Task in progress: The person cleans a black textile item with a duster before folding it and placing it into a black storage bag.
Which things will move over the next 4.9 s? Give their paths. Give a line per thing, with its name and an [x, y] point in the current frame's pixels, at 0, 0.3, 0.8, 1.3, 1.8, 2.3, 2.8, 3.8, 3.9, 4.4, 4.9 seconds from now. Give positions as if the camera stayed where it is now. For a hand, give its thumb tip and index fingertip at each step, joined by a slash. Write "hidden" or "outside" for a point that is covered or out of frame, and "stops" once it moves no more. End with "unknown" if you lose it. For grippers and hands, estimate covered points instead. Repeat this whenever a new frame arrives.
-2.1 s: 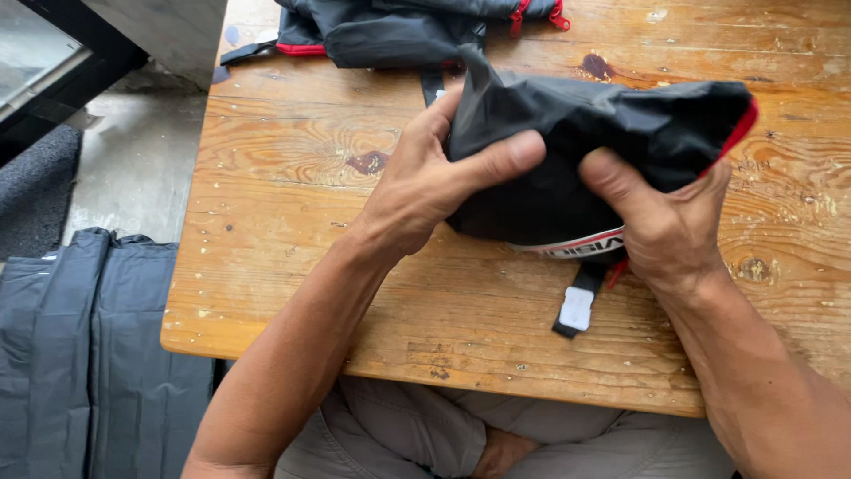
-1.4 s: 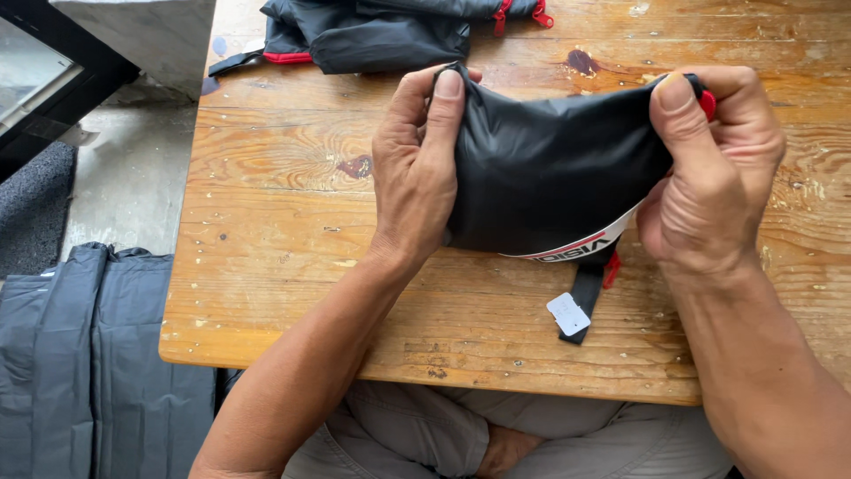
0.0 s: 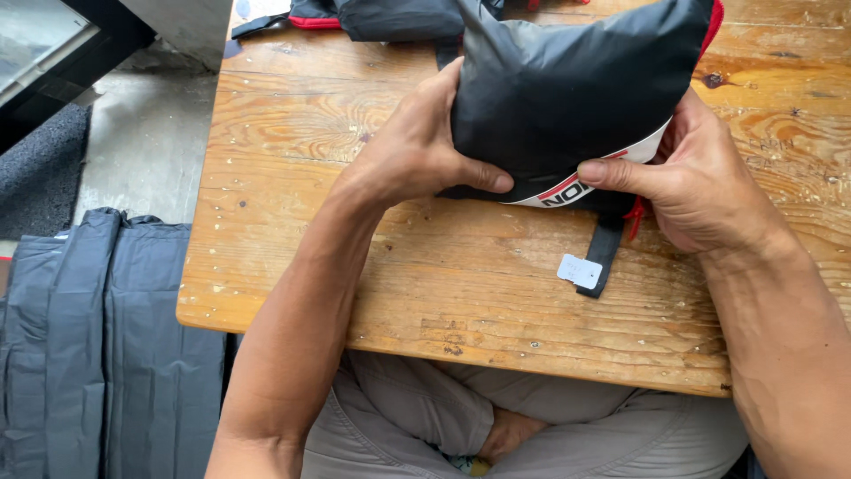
stuffed black VISION pouch with red zipper: [572, 106] [579, 112] [588, 128] [592, 132] [580, 136] [578, 138] [578, 138] [663, 466] outside outside outside
left hand: [512, 195]/[509, 84] [536, 144]/[528, 86] [556, 114]/[539, 86] [549, 109]/[534, 89] [551, 108]/[540, 89] [554, 107]/[540, 86] [557, 106]/[544, 87] outside/[774, 401] outside/[817, 445] outside outside
right hand: [583, 185]/[610, 100] [630, 118]/[616, 91] [590, 144]/[615, 70] [582, 145]/[617, 88] [592, 139]/[608, 84] [595, 139]/[614, 77] [597, 138]/[615, 75] outside outside outside outside

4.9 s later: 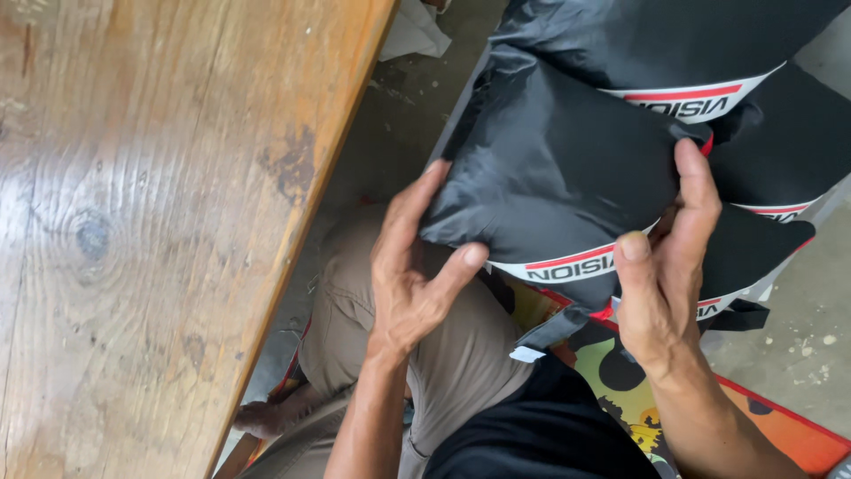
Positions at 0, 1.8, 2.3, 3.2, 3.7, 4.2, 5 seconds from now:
stuffed black VISION pouch with red zipper: [556, 170] [546, 142] stops
brown feather duster with green floral handle: hidden hidden outside [23, 426] outside outside outside
left hand: [482, 255]/[439, 180] [298, 417]/[260, 345] [212, 260]/[207, 227] outside outside outside outside
right hand: [634, 245]/[688, 156] [645, 51]/outside outside [227, 309]/[144, 300] outside [273, 365]/[206, 289] outside

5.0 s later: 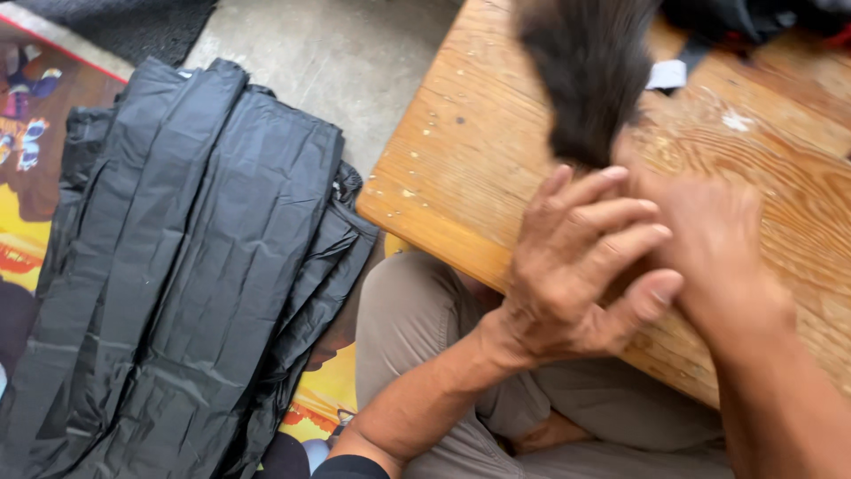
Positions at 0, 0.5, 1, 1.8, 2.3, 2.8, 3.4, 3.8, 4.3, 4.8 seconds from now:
brown feather duster with green floral handle: [588, 60] [441, 226] [659, 273] outside hidden hidden hidden hidden hidden hidden
black raincoat with red panel: [179, 279] [179, 279] [179, 279] [179, 279] [179, 279] [179, 279] [179, 279] [179, 279] [158, 350] [166, 359]
left hand: [674, 287]/[663, 236] [650, 370]/[677, 315] [724, 330]/[719, 271] [737, 328]/[731, 278] [737, 321]/[726, 275] [702, 320]/[681, 271] [411, 274]/[417, 266] [254, 367]/[273, 363] [263, 394]/[262, 369] [301, 385]/[278, 369]
right hand: [629, 209]/[641, 183] [611, 381]/[633, 389] unknown

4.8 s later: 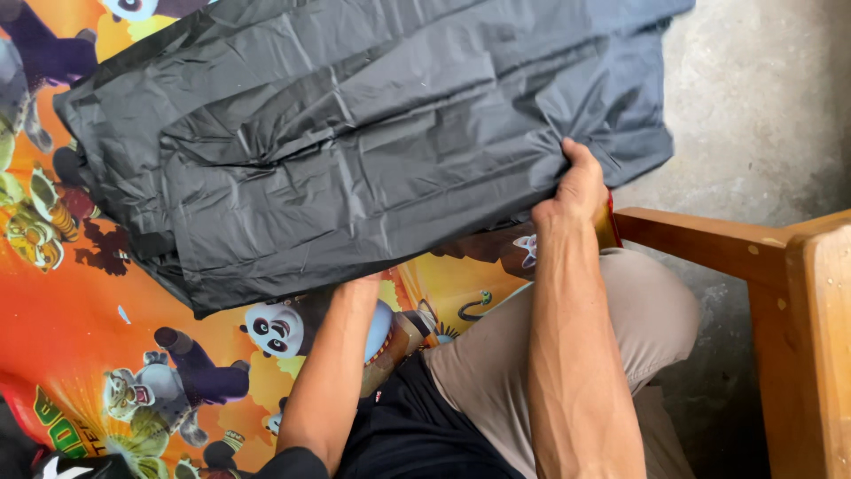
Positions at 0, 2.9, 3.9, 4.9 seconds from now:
black raincoat with red panel: [372, 133] hidden outside outside

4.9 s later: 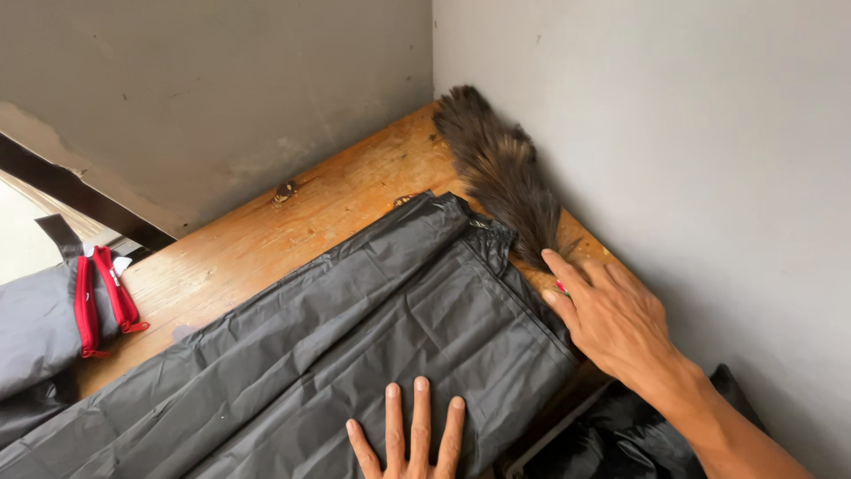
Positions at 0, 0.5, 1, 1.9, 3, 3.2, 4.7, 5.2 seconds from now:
brown feather duster with green floral handle: [509, 173] [506, 166] [451, 218] [277, 385] [231, 438] outside outside outside
left hand: [444, 431]/[459, 403] outside/[458, 405] outside outside outside outside outside outside
right hand: [552, 304]/[549, 262] [560, 284]/[561, 242] [489, 417]/[463, 371] outside outside outside unknown

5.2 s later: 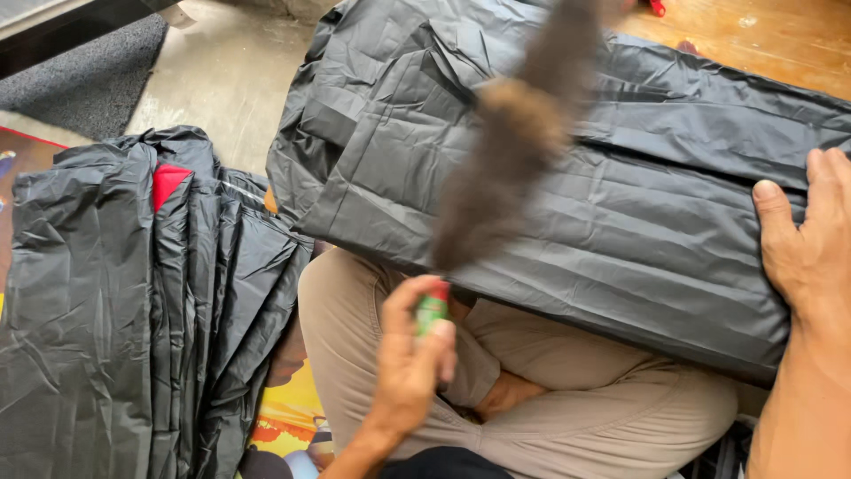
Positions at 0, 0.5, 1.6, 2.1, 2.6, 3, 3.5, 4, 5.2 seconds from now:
brown feather duster with green floral handle: [512, 140] [577, 132] [698, 285] [739, 325] [734, 43] [762, 89] [561, 180] hidden [210, 129]
black raincoat with red panel: [625, 180] [625, 180] [653, 190] [655, 220] [614, 176] [603, 160] stops
left hand: [447, 334]/[440, 292] [528, 411]/[518, 382] [344, 221]/[381, 207] [312, 223]/[340, 204] [386, 18]/[373, 31] [482, 52]/outside [502, 207]/[499, 190] [534, 206]/[535, 141] [337, 311]/[329, 314]
right hand: [768, 195]/[821, 163] outside/[772, 219] [759, 361]/[837, 327] [830, 412]/[821, 426] outside [800, 213]/outside [674, 327]/[649, 257] unknown

